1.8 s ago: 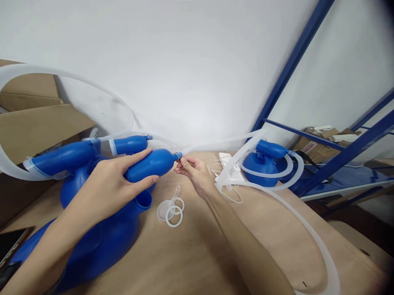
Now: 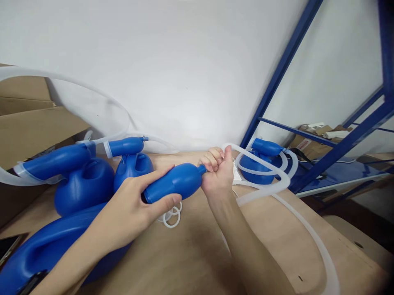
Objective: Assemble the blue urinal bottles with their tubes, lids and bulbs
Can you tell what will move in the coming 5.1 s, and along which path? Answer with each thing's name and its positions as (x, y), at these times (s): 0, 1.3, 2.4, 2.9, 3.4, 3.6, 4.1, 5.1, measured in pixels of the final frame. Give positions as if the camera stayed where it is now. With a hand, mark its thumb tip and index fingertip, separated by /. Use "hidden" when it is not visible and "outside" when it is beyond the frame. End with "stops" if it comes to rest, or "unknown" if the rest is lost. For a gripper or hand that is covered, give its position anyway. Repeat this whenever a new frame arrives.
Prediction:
blue urinal bulb with hook handle: (175, 183) (164, 172) (191, 201) (192, 199) stops
large blue urinal bottle: (68, 242) (68, 242) (87, 245) (86, 246) (88, 246) (88, 246) (82, 250) (84, 247)
white plastic ring: (175, 206) (175, 206) (175, 206) (168, 207) (145, 194) (133, 195) (133, 201) (130, 197)
translucent corrugated tube with cap: (262, 162) hidden (210, 182) stops
left hand: (182, 189)/(179, 166) (158, 179)/(162, 163) (132, 213)/(140, 184) (127, 216)/(132, 199) unknown

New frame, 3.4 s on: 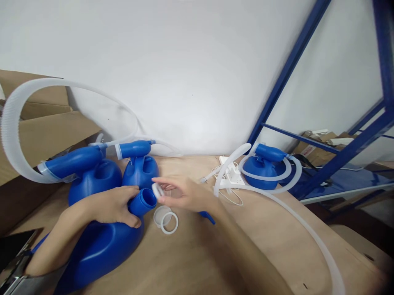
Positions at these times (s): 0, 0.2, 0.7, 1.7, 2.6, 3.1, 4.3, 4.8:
blue urinal bulb with hook handle: (204, 213) (204, 213) (204, 213) (204, 213) (204, 213) (204, 213) (204, 198) (184, 193)
large blue urinal bottle: (100, 241) (101, 241) (95, 244) (96, 241) (96, 239) (90, 245) (69, 243) (69, 243)
white plastic ring: (158, 193) (146, 193) (142, 199) (139, 193) (145, 195) (146, 197) hidden (135, 185)
white plastic ring: (169, 223) (169, 223) (169, 223) (169, 223) (169, 223) (169, 224) (161, 190) (167, 191)
right hand: (157, 202)/(150, 179) (142, 203)/(135, 188) (138, 215)/(137, 187) (134, 219)/(134, 182) (153, 188)/(143, 185) (161, 216)/(157, 203) (199, 209)/(190, 175) (186, 209)/(163, 174)

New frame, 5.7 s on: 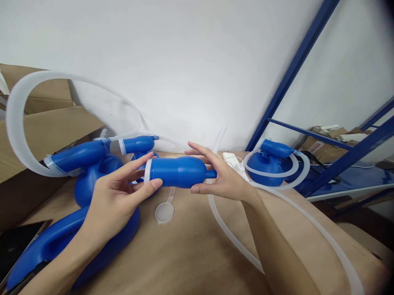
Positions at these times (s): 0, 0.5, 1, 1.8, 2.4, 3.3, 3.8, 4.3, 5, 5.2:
blue urinal bulb with hook handle: (179, 172) (185, 176) (182, 179) (179, 190) (201, 189) (187, 176) (185, 160) (166, 181) (155, 183) (158, 183)
white plastic ring: (148, 173) (159, 180) (157, 184) (162, 200) (187, 190) (170, 181) (164, 156) (144, 181) (130, 182) (133, 182)
translucent round lid with strap: (164, 212) (164, 212) (164, 212) (166, 210) (168, 209) (145, 177) (125, 168) (127, 175) (131, 182) (131, 183)
left hand: (165, 178)/(156, 154) (164, 193)/(164, 159) (167, 198)/(161, 162) (168, 213)/(176, 173) (161, 211)/(170, 209) (153, 172)/(148, 166) (133, 160)/(129, 151) unknown
right hand: (185, 194)/(182, 146) (190, 193)/(183, 160) (186, 195)/(178, 162) (185, 185)/(172, 169) (194, 186)/(199, 179) (190, 186)/(182, 164) (188, 167)/(186, 147) (173, 181)/(163, 169) (167, 185)/(161, 173) (163, 188)/(165, 172)

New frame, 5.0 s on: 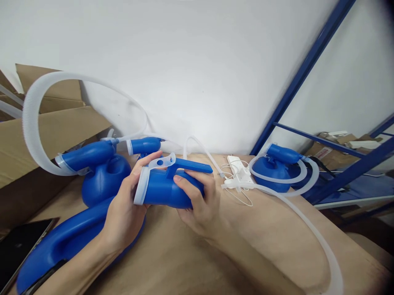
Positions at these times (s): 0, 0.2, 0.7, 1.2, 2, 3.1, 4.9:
blue urinal bulb with hook handle: (167, 187) (172, 188) (175, 183) (173, 170) (178, 190) (181, 190) (191, 191)
large blue urinal bottle: (83, 238) (83, 238) (83, 238) (83, 238) (83, 238) (83, 238) (100, 237)
white plastic ring: (143, 186) (149, 187) (157, 184) (166, 193) hidden (159, 198) (183, 180)
translucent round lid with strap: (141, 185) (145, 187) (151, 185) (155, 196) (158, 200) (154, 202) (183, 178)
left hand: (144, 162)/(158, 152) (142, 170)/(162, 151) (153, 165)/(160, 147) (167, 192)/(174, 180) (175, 192)/(175, 205) (179, 192)/(179, 184) (139, 198)/(145, 173)
right hand: (176, 189)/(173, 177) (173, 192)/(177, 177) (174, 193)/(181, 166) (211, 174)/(194, 151) (175, 197)/(173, 189) (175, 198)/(175, 189) (188, 182)/(191, 177)

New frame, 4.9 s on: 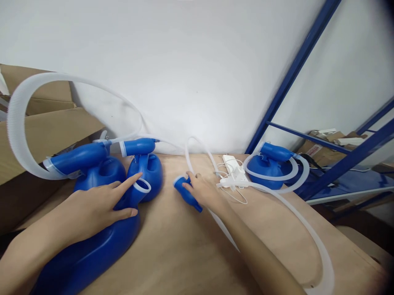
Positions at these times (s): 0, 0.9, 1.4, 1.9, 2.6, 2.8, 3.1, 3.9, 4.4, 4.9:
blue urinal bulb with hook handle: (186, 191) (179, 180) stops
large blue urinal bottle: (92, 242) (122, 236) (123, 231) (124, 232) (125, 231) (126, 230) (125, 231) (123, 233) (124, 235) (128, 232)
white plastic ring: (142, 185) (177, 201) (179, 199) (180, 199) (177, 202) (176, 202) (175, 204) stops
translucent corrugated tube with cap: (227, 234) (227, 234) (236, 248) (232, 264) (230, 266) (231, 260) (227, 251) (229, 262) (228, 263) (226, 259)
left hand: (134, 200)/(139, 175) (153, 218)/(163, 191) (130, 220)/(136, 197) (133, 223)/(137, 195) (143, 224)/(149, 211) (144, 219)/(149, 210) (142, 218)/(151, 207) (154, 202)/(155, 209) (152, 208)/(158, 213) (157, 208)/(163, 211)
right hand: (184, 182)/(186, 177) (198, 176)/(199, 173) (226, 181)/(220, 164) (198, 200)/(190, 174) (160, 230)/(165, 192) (159, 224)/(160, 188) (161, 224)/(156, 181) (160, 223)/(153, 202) (159, 225)/(155, 205) (164, 222)/(163, 206)

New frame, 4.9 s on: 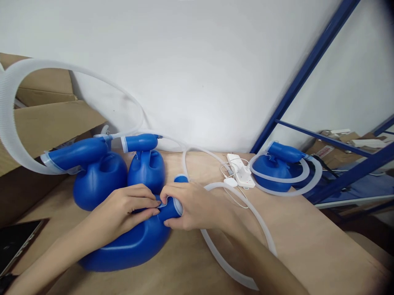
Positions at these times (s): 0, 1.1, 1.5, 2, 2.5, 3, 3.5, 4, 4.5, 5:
blue urinal bulb with hook handle: (181, 179) (181, 179) (181, 179) (181, 179) (181, 179) (181, 179) (181, 179) (176, 197) (171, 201) (171, 219)
large blue urinal bottle: (126, 234) (129, 233) (130, 235) (131, 236) (129, 234) (129, 233) (126, 237) (102, 247) (105, 248) (97, 240)
white plastic ring: (177, 206) (177, 209) (178, 206) (184, 203) (183, 199) (183, 199) (185, 197) (161, 186) (163, 181) (163, 180)
translucent corrugated tube with cap: (234, 273) (233, 268) (234, 266) (249, 284) (241, 290) (268, 250) (238, 268) (234, 268) (239, 274) (230, 225)
left hand: (158, 209)/(165, 211) (157, 221)/(164, 217) (158, 218)/(161, 220) (156, 223)/(179, 194) (154, 243)/(182, 191) (154, 236)/(182, 193) (155, 237)/(181, 192) (139, 224)/(155, 176) (148, 218)/(157, 178) (155, 212)/(180, 190)
right hand: (165, 223)/(164, 207) (164, 223)/(162, 209) (162, 221)/(159, 204) (199, 207)/(203, 212) (191, 219)/(192, 205) (189, 209)/(184, 207) (194, 207)/(188, 204) (179, 213)/(181, 188) (197, 208)/(183, 191) (209, 195)/(203, 191)

